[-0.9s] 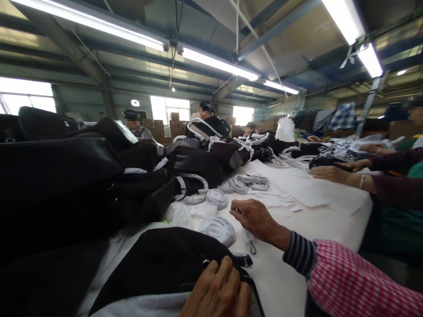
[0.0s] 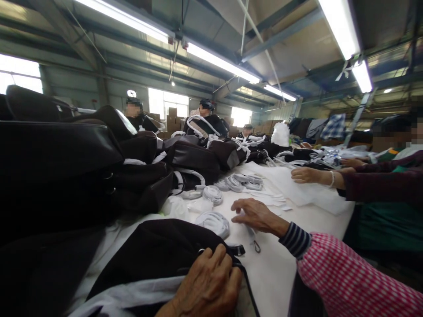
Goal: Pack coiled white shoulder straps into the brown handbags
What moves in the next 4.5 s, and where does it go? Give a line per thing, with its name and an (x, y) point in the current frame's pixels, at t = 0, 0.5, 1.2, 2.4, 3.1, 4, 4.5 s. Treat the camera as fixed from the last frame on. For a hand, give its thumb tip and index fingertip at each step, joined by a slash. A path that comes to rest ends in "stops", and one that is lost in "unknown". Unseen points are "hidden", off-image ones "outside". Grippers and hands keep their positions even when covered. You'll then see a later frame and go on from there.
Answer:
coiled white shoulder strap with metal clasps: (251, 229) (251, 229) (251, 229) (256, 216) (259, 218) (251, 215) (251, 215)
dark brown handbag with beige lining: (172, 273) (173, 271) hidden (182, 267) (201, 261) stops
right hand: (235, 216)/(234, 213) (228, 201)/(223, 203) (287, 248)/(287, 255) (267, 243)/(271, 245) (275, 247)/(280, 248) (277, 236)/(279, 244) (276, 239)/(281, 248)

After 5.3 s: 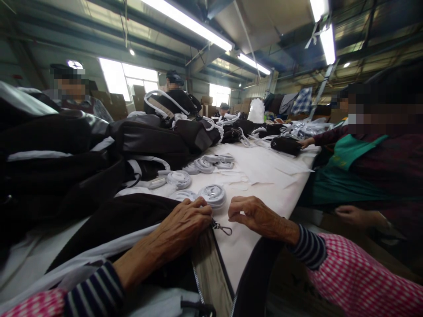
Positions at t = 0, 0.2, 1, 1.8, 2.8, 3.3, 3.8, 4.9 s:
coiled white shoulder strap with metal clasps: (212, 196) (212, 196) (209, 198) (205, 196) (207, 195) (210, 197) (208, 196) (203, 196)
dark brown handbag with beige lining: (151, 257) (151, 257) (148, 268) (140, 278) (139, 278) (137, 271) (135, 268) (144, 258)
left hand: (209, 227)/(205, 231) (209, 228)/(205, 230) (188, 223)/(188, 229) (183, 219)/(183, 224) (182, 224)/(187, 226) (178, 223)/(182, 222) (178, 222)/(181, 224) (191, 218)/(191, 215)
right hand: (230, 217)/(233, 224) (224, 222)/(223, 229) (215, 232)/(211, 235) (205, 231)/(203, 233) (194, 229)/(194, 228) (191, 228)/(193, 224) (190, 230)/(192, 223) (201, 205)/(202, 210)

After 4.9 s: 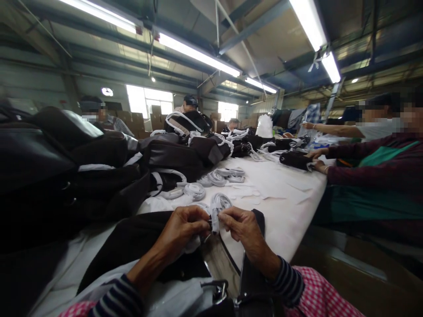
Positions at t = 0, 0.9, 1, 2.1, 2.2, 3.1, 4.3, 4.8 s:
coiled white shoulder strap with metal clasps: (220, 207) (217, 208) (217, 208) (227, 206) (225, 204) (236, 205) (231, 220) (223, 248)
dark brown handbag with beige lining: (169, 266) (169, 266) (169, 266) (169, 266) (169, 266) (169, 266) (171, 258) (154, 280)
left hand: (212, 225)/(211, 223) (213, 222)/(211, 230) (213, 222)/(211, 230) (217, 233)/(210, 241) (218, 230)/(212, 237) (232, 206)/(227, 199) (225, 224)/(227, 212) (226, 237)/(223, 253)
right hand: (220, 214)/(219, 219) (213, 219)/(217, 222) (214, 219)/(217, 221) (214, 229)/(217, 230) (223, 218)/(224, 217) (240, 197)/(239, 192) (250, 290)/(250, 260) outside

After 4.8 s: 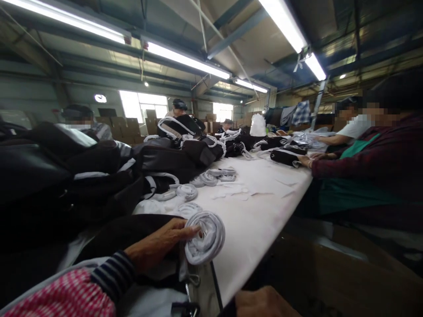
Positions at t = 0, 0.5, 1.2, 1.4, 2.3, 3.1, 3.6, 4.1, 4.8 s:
coiled white shoulder strap with metal clasps: (204, 237) (213, 240) (225, 235) (224, 226) (217, 226) (224, 226) (218, 224) (215, 215) (231, 226)
dark brown handbag with beige lining: (145, 269) (158, 247) stops
left hand: (206, 227)/(205, 242) (216, 229)/(213, 241) (223, 229)/(223, 226) (212, 230)/(217, 225) (215, 218)/(211, 220) (219, 222)/(216, 225) (215, 222)/(212, 225) (215, 214)/(210, 218) (216, 228)/(221, 216)
right hand: outside (221, 235)/(222, 216) (237, 232)/(230, 229) (238, 242)/(232, 226) (219, 221)/(221, 213) (226, 220)/(223, 215) (233, 199)/(232, 198) (233, 209)/(230, 210) (233, 221)/(235, 221)

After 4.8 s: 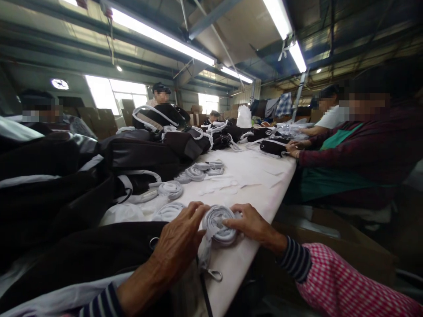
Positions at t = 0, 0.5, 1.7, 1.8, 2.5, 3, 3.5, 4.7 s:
coiled white shoulder strap with metal clasps: (220, 225) (216, 229) (220, 231) (220, 233) (218, 232) (219, 235) stops
right hand: (222, 220)/(225, 218) (217, 218)/(223, 224) (222, 228)/(222, 226) (220, 228)/(221, 225) (222, 210)/(212, 210) (223, 220)/(218, 217) (220, 222)/(223, 222) (215, 222)/(208, 226)

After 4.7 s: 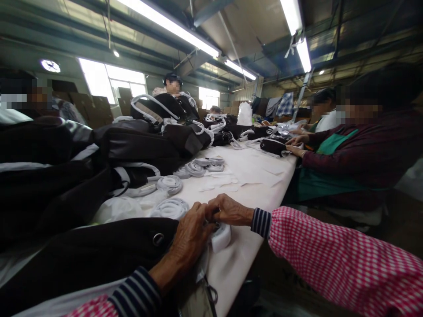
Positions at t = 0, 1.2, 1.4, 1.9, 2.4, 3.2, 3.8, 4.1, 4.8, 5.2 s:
right hand: (216, 220)/(209, 224) (230, 223)/(219, 225) (224, 227)/(217, 227) (217, 224)/(220, 229) (215, 228)/(219, 226) (223, 231)/(226, 235) (223, 232)/(226, 239) (222, 227)/(216, 227) (220, 226)/(222, 233) (220, 228)/(220, 233)

